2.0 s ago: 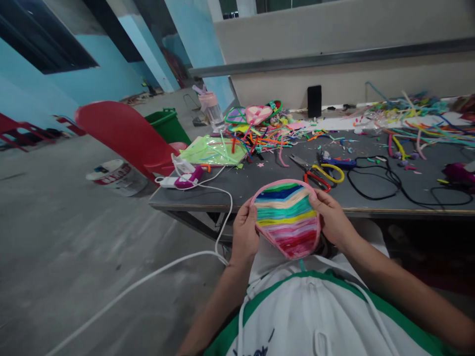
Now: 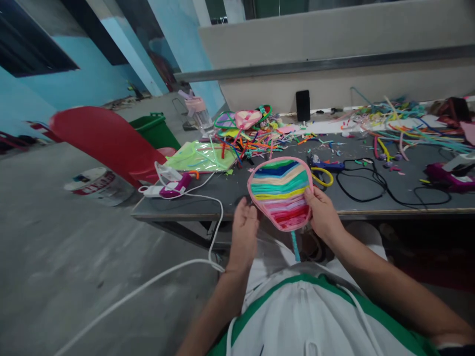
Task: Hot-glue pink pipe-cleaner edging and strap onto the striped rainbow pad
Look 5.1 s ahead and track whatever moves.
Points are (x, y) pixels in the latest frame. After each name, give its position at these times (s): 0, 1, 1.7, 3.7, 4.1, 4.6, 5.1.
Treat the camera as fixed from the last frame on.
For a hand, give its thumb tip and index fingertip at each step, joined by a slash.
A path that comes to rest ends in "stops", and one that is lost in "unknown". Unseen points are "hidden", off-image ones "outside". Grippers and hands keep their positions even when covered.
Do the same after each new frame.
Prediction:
striped rainbow pad: (281, 193) (283, 187) (265, 191) stops
pink pipe cleaner: hidden hidden hidden (308, 142) (283, 155) (283, 227) (283, 245)
left hand: (253, 204)/(249, 194) (269, 186)/(272, 185) (251, 185)/(254, 187) unknown
right hand: (304, 189)/(299, 186) (305, 174)/(297, 177) (290, 192)/(282, 193) (276, 119)/(277, 116) (265, 116)/(270, 123) (287, 197)/(292, 203) (282, 220)/(281, 227)

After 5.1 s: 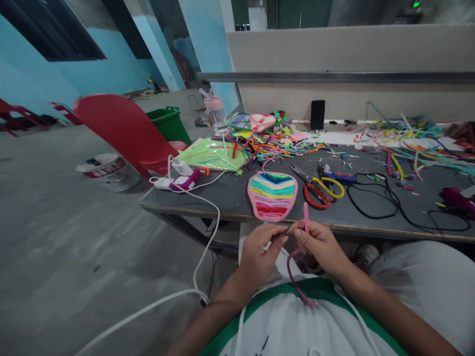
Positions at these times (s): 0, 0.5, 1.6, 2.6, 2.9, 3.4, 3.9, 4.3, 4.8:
striped rainbow pad: (272, 195) (272, 195) (272, 195) (272, 195) (272, 195) (272, 195) (275, 197) (287, 200) (296, 210)
pink pipe cleaner: (292, 255) (291, 256) (292, 250) (263, 212) (264, 214) (269, 213) (270, 214) (270, 216) (276, 221)
left hand: (283, 236)/(288, 231) (281, 243)/(286, 244) (288, 253)/(293, 238) (264, 212)/(261, 218) (264, 207)/(266, 211) (270, 210)/(267, 215) (268, 216)/(268, 217) (263, 224)/(263, 222) (264, 227)/(260, 226)
right hand: (294, 229)/(291, 235) (290, 240)/(287, 243) (313, 225)/(297, 228) (277, 174)/(280, 176) (274, 177)/(276, 176) (273, 178)/(276, 176) (277, 176)/(279, 175) (301, 183)/(302, 184) (313, 197)/(309, 198)

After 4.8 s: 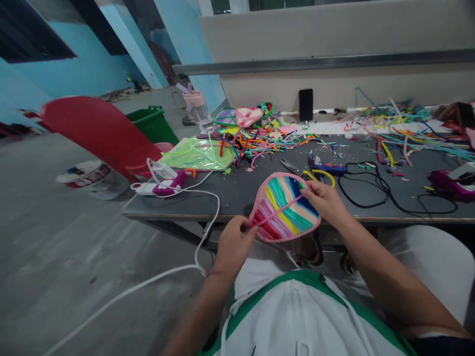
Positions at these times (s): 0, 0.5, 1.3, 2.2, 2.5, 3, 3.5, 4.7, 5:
striped rainbow pad: (286, 207) (287, 219) (294, 221) (298, 227) (297, 227) (296, 228) (298, 228) (294, 232) (294, 233)
pink pipe cleaner: (266, 220) (268, 232) (276, 235) (281, 239) (281, 239) (282, 239) (283, 239) (279, 243) (280, 242)
left hand: (254, 226)/(250, 226) (267, 237)/(265, 237) (273, 241)/(271, 243) (277, 244)/(271, 246) (276, 245)/(270, 248) (277, 244)/(270, 247) (280, 245)/(277, 246) stops
right hand: (302, 192)/(299, 192) (303, 196)/(297, 193) (309, 208)/(306, 198) (310, 203)/(305, 199) (310, 204)/(304, 200) (309, 204)/(304, 202) (307, 208)/(303, 202) (305, 207)/(301, 206) (303, 207)/(300, 206)

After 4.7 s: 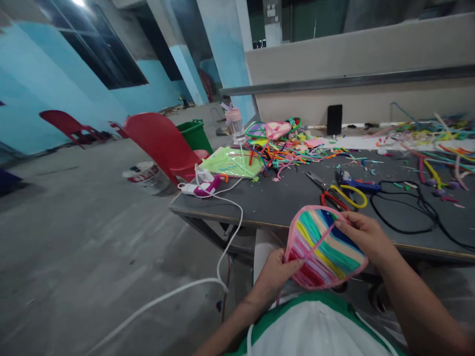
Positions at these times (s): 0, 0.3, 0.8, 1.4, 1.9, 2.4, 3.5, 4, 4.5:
striped rainbow pad: (324, 247) (324, 248) (327, 241) (325, 236) stops
pink pipe cleaner: (307, 256) (307, 256) (303, 253) (254, 201) (261, 190) (266, 182) stops
pink pipe cleaner: (281, 170) (281, 170) (281, 170) (281, 170) (281, 170) (281, 170) (281, 170) (281, 170) (287, 159)
blue pipe cleaner: hidden hidden hidden hidden hidden (261, 156) (270, 195) (255, 186) (259, 182)
left hand: (308, 262)/(309, 259) (306, 262)/(306, 259) (299, 258)/(292, 255) (253, 207)/(251, 211) (268, 165)/(260, 167) (266, 167)/(262, 166) (270, 228)/(266, 207) (254, 196)/(252, 186) (294, 156)/(294, 156)

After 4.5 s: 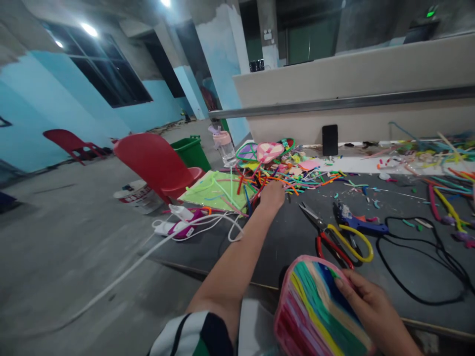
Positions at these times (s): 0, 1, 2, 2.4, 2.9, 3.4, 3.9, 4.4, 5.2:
striped rainbow pad: (321, 312) (325, 317) (324, 315) (319, 315) (302, 334) (297, 344) (305, 355) (307, 348) (299, 346)
pink pipe cleaner: (278, 188) (294, 310) (309, 318) (295, 328) (288, 329) (283, 335) (286, 343) (286, 341) (277, 350)
left hand: (284, 188)/(284, 187) (297, 325)/(291, 329) (308, 346)/(305, 350) (295, 350)/(282, 316) outside/(294, 338) outside/(283, 344) outside/(287, 354) outside/(289, 353) outside/(278, 345)
right hand: (335, 282)/(330, 284) (335, 285)/(330, 281) (331, 289)/(331, 288) (329, 291)/(328, 286) (304, 287)/(294, 267) (329, 295)/(328, 287) (335, 296)/(341, 292) (322, 284)/(334, 284) (318, 295)/(327, 293)

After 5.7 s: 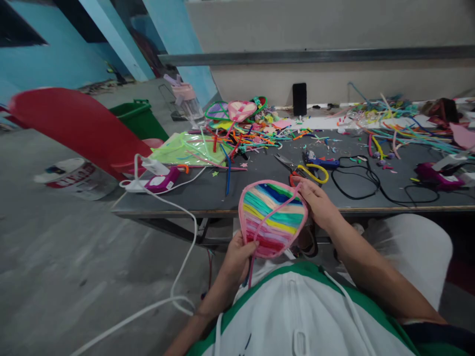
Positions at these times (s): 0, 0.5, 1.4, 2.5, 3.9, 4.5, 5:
striped rainbow pad: (272, 218) (274, 200) (271, 207) (279, 216) (281, 220) (280, 221) (276, 220)
pink pipe cleaner: (258, 230) (265, 209) (245, 210) (251, 219) (253, 178) (247, 181) (236, 183)
left hand: (262, 242)/(257, 228) (267, 222)/(254, 205) (260, 217)/(256, 206) (281, 248)/(282, 231) (260, 193)/(267, 185) (259, 194)/(263, 185) (252, 188)/(256, 184)
right hand: (300, 184)/(292, 180) (287, 205)/(280, 202) (300, 195)/(286, 195) (309, 191)/(294, 190) (304, 191)/(293, 194) (303, 191)/(293, 194) (302, 188)/(290, 187)

